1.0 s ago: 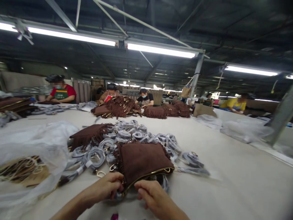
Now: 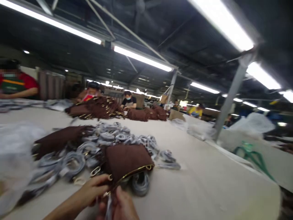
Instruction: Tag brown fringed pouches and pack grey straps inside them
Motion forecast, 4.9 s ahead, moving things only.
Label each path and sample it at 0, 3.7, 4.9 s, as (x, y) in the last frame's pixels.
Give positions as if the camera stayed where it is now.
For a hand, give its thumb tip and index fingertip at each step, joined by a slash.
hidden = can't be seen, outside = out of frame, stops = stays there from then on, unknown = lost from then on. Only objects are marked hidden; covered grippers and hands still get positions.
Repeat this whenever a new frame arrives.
brown fringed pouch: (127, 161) (104, 142) (102, 150)
coiled grey strap: (141, 183) (127, 169) (129, 170)
left hand: (113, 189)/(116, 186) (85, 127)/(89, 125) (127, 154)/(131, 156)
right hand: (109, 184)/(102, 190) (135, 165)/(133, 169) (136, 146)/(135, 153)

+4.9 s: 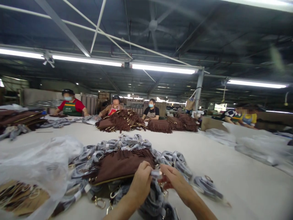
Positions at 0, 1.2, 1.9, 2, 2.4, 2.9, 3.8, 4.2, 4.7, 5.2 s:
brown fringed pouch: (123, 166) (140, 166) (143, 175) (143, 175) (143, 175) (143, 175) (143, 175) (143, 175) (146, 173) (145, 170)
left hand: (150, 174)/(154, 178) (107, 176)/(106, 179) (80, 204)/(89, 196) outside outside outside unknown
right hand: (159, 166)/(158, 174) (181, 169)/(183, 172) outside outside outside outside outside unknown

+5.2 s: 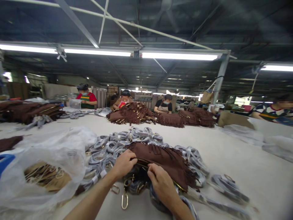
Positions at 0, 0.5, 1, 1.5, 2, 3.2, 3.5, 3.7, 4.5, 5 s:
brown fringed pouch: (158, 163) (150, 159) (149, 155) (148, 156) (147, 154) (145, 155) (145, 156) (144, 156) (145, 156) (152, 158)
left hand: (135, 159)/(136, 163) (132, 153)/(133, 158) (143, 165)/(152, 158) (137, 154)/(146, 146) (162, 164)/(168, 162) (159, 165)/(163, 165) (158, 167)/(163, 165) (160, 166)/(164, 160) (158, 161)/(162, 162) (161, 164)/(160, 163)
right hand: (150, 171)/(148, 176) (165, 161)/(166, 167) (167, 152)/(166, 157) (164, 157)/(164, 163) (170, 158)/(172, 164) (168, 167)/(168, 170) (166, 165)/(164, 168) (166, 165)/(164, 169) (166, 165)/(164, 167) (165, 162)/(162, 163)

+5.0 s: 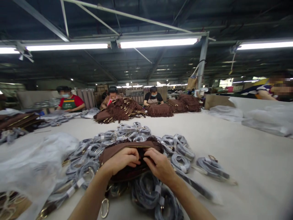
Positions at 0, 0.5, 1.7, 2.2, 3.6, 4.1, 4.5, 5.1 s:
brown fringed pouch: (130, 158) (130, 162) (136, 153) (140, 150) (136, 149) stops
coiled grey strap: hidden (113, 193) (117, 186) (110, 172) (125, 182) (137, 186) (144, 191) (137, 188)
left hand: (139, 162)/(139, 161) (115, 173)/(124, 168) (115, 182)/(120, 184) (113, 148)/(117, 152) (128, 162)/(131, 168) (131, 165)/(134, 168) (139, 168)/(144, 168) (135, 160)/(137, 167)
right hand: (146, 159)/(143, 160) (147, 155)/(148, 161) (145, 164)/(146, 170) (145, 164)/(144, 170) (145, 160)/(147, 161) (143, 169)/(145, 172) (142, 170)/(144, 173) (142, 164)/(140, 163)

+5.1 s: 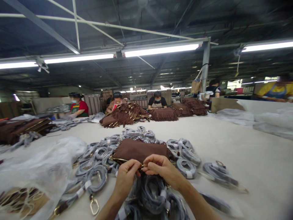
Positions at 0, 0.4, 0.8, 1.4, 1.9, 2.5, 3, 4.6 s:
brown fringed pouch: (140, 152) (140, 152) (140, 152) (140, 152) (140, 152) (140, 152) (140, 152) (135, 156)
left hand: (140, 162)/(141, 169) (142, 165)/(143, 171) (141, 165)/(140, 168) (143, 165)/(140, 171) (143, 166)/(140, 171) (143, 166)/(141, 173) (143, 169)/(142, 176) (125, 157)/(126, 162)
right hand: (146, 166)/(144, 165) (145, 170)/(142, 172) (144, 163)/(145, 168) (144, 163)/(143, 166) (143, 165)/(144, 168) (142, 167)/(145, 174) (143, 169)/(145, 176) unknown

